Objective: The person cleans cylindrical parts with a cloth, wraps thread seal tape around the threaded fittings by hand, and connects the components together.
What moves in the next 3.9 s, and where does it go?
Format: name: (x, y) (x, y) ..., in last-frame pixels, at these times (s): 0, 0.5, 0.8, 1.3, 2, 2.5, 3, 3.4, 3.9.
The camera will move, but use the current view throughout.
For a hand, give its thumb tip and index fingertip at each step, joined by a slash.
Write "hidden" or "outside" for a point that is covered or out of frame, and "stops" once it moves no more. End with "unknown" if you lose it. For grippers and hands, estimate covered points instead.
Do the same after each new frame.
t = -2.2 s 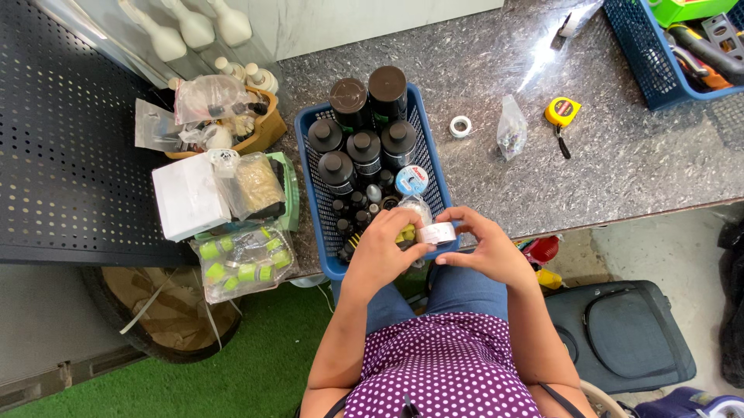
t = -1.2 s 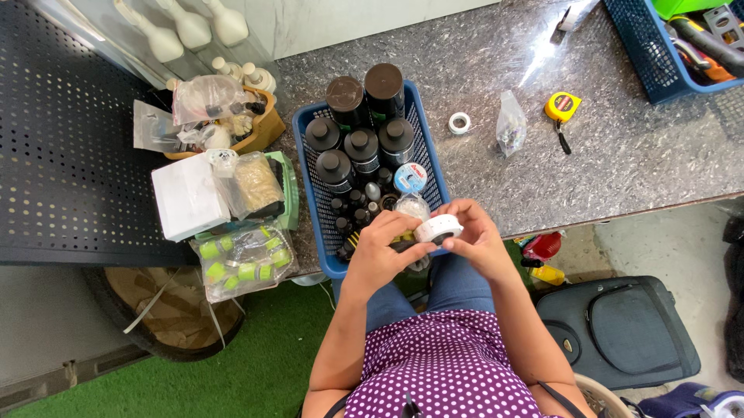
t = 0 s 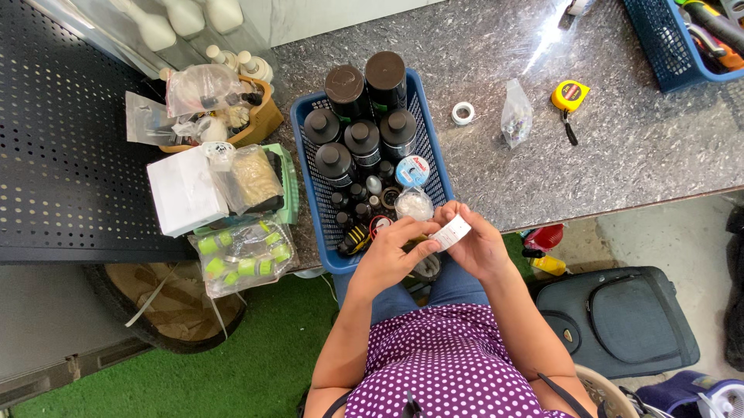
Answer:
white label roll: (450, 232) (427, 222) (429, 224) (424, 224) (376, 215) (352, 212) (374, 224) (383, 232) (394, 235)
yellow and black tool: (416, 251) (405, 246) (403, 244) (396, 247) (364, 245) (350, 246) (361, 259) (368, 264) (376, 264)
left hand: (437, 244)/(437, 228) (425, 244)/(417, 229) (427, 251)/(416, 227) (421, 248)/(413, 229) (376, 231)/(364, 218) (356, 226)/(350, 219) (368, 240)/(367, 226) (380, 248)/(379, 237) (396, 255)/(389, 238)
right hand: (468, 205)/(451, 217) (433, 233)/(428, 205) (434, 226)/(428, 202) (431, 226)/(422, 202) (418, 215)/(424, 196) (400, 216)/(403, 200) (398, 219)/(384, 224) (406, 217)/(398, 219) (411, 221)/(409, 214)

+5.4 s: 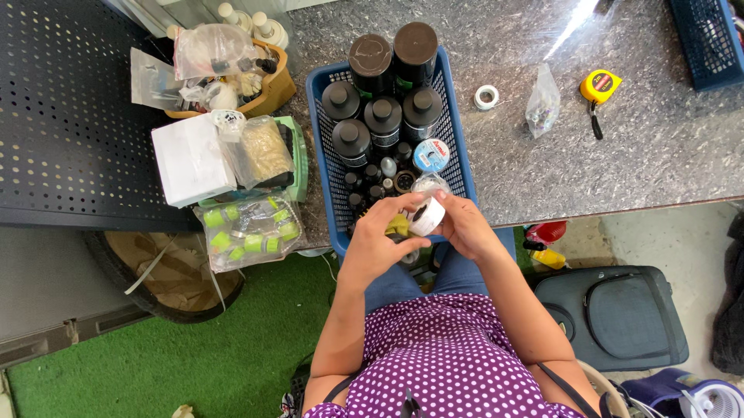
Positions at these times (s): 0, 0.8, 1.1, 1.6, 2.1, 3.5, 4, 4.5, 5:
white label roll: (425, 216) (418, 207) (421, 209) (418, 191) (418, 171) (411, 177) (420, 178) hidden hidden
yellow and black tool: (399, 229) (396, 223) (398, 224) (388, 211) (377, 203) (400, 183) (391, 188) (384, 192) (377, 195)
left hand: (429, 249)/(420, 199) (427, 228)/(412, 192) (428, 228)/(414, 193) (417, 225)/(401, 166) (405, 213)/(382, 164) (413, 196)/(407, 161) (410, 180)/(408, 171) stops
right hand: (441, 192)/(418, 196) (428, 222)/(429, 191) (426, 220)/(428, 190) (426, 184)/(421, 170) (429, 161)/(423, 151) (421, 214)/(424, 189) (422, 208)/(430, 177) (425, 213)/(430, 170) (424, 214)/(428, 180)

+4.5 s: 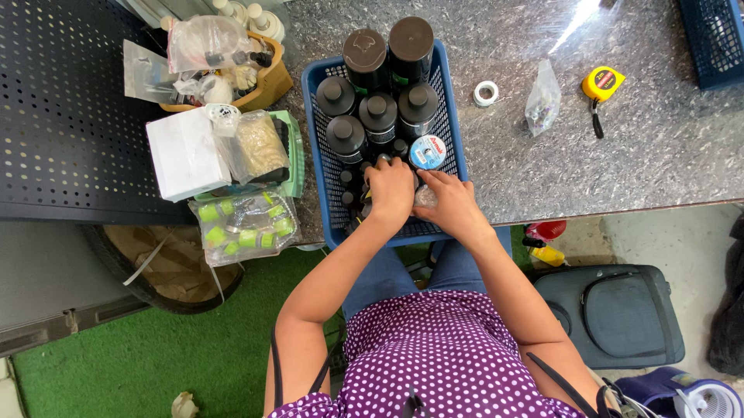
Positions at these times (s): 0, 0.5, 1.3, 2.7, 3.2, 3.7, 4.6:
thin white tape roll: (485, 93) (485, 93) (485, 93) (485, 93) (485, 93) (496, 102) (462, 184)
yellow and black tool: (375, 191) (369, 194) (372, 188) hidden hidden hidden (437, 193)
left hand: (402, 182)/(397, 173) (404, 180)/(400, 174) (402, 184)/(394, 182) (426, 186)/(435, 163) (503, 110)/(507, 92) (494, 113)/(487, 92) (463, 205)/(454, 157)
right hand: (414, 213)/(421, 171) (414, 214)/(419, 180) (411, 213)/(419, 178) (436, 200)/(445, 161) (507, 152)/(528, 122) (497, 152)/(511, 127) (475, 172)/(474, 168)

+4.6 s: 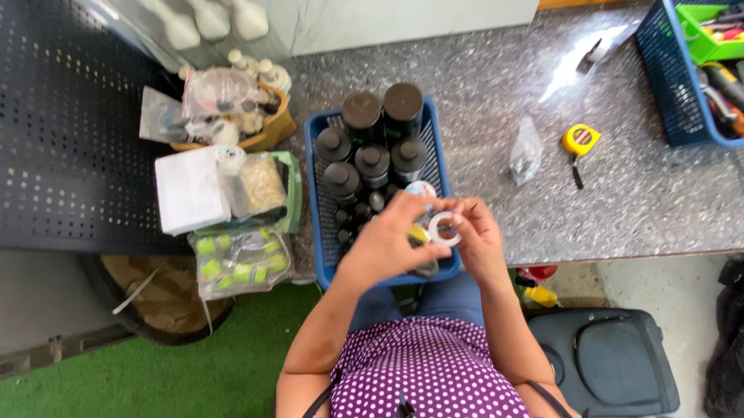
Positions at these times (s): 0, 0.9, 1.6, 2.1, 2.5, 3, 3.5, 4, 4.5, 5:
thin white tape roll: (444, 229) (407, 237) (384, 226) hidden hidden hidden hidden hidden hidden hidden
yellow and black tool: (418, 238) (351, 239) (339, 231) (348, 228) (359, 233) (427, 231) (537, 217) hidden hidden hidden
left hand: (443, 251)/(435, 205) (356, 222)/(347, 206) (345, 215)/(339, 204) (357, 212)/(351, 202) (368, 215)/(362, 206) (441, 221)/(436, 209) (552, 210)/(552, 196) (601, 131)/(607, 104) (591, 83)/(627, 46) (595, 89)/(605, 69)
right hand: (458, 216)/(457, 213) (414, 237)/(398, 223) (388, 218)/(382, 212) (390, 218)/(389, 215) (387, 226)/(378, 210) (436, 238)/(431, 217) (526, 204)/(542, 178) (577, 157)/(608, 130) (551, 134)/(581, 118) (553, 135)/(580, 119)

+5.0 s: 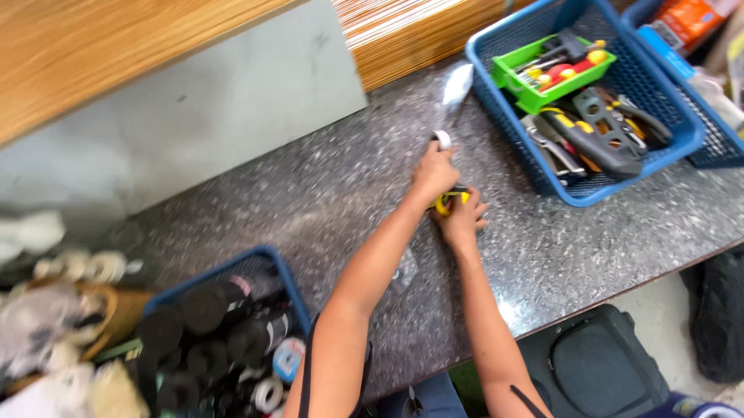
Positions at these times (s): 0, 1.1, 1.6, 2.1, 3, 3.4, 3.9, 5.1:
wide white tape roll: (442, 140) outside outside outside outside outside hidden hidden
yellow tape measure: (451, 202) (352, 392) outside outside (276, 380) (276, 374) outside outside
left hand: (448, 168)/(451, 145) outside outside outside outside outside outside/(242, 401) outside
right hand: (428, 215)/(449, 194) (352, 391)/(350, 360) outside outside/(262, 414) (259, 402)/(256, 392) (265, 398)/(259, 386) outside/(226, 417) outside

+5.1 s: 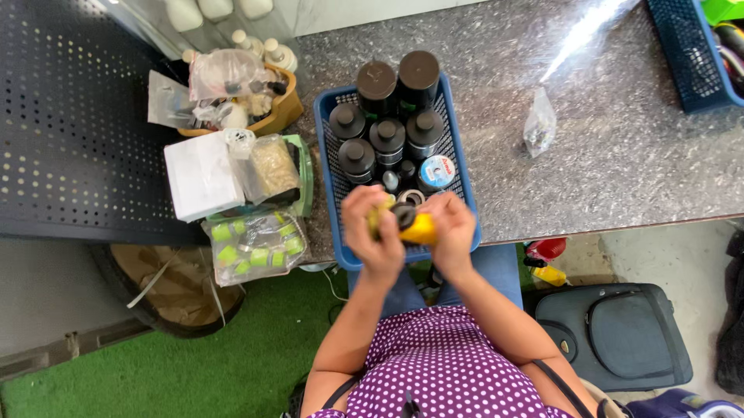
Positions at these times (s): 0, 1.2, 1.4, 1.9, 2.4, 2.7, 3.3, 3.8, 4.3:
yellow tape measure: (420, 229) (412, 207) (375, 92) stops
yellow and black tool: (385, 217) (371, 229) (384, 242) (387, 257) (382, 231) (372, 198) (345, 133) (344, 123) (343, 119)
blue basket of black bottles: (394, 174) (394, 174) (394, 174) (400, 180) (391, 155) (383, 122) (361, 59) (360, 44) (361, 42)
left hand: (387, 203)/(383, 193) (376, 219)/(373, 213) (389, 239)/(387, 231) (392, 251)/(389, 243) (388, 223)/(383, 216) (377, 190)/(373, 183) (351, 124)/(348, 119) (349, 114)/(346, 108) (349, 109)/(345, 105)
right hand: (428, 210)/(424, 215) (418, 207)/(422, 198) (423, 246)/(429, 230) (432, 240)/(434, 226) (432, 213)/(429, 201) (422, 184)/(420, 171) (399, 123)/(396, 109) (397, 111)/(394, 97) (399, 116)/(397, 100)

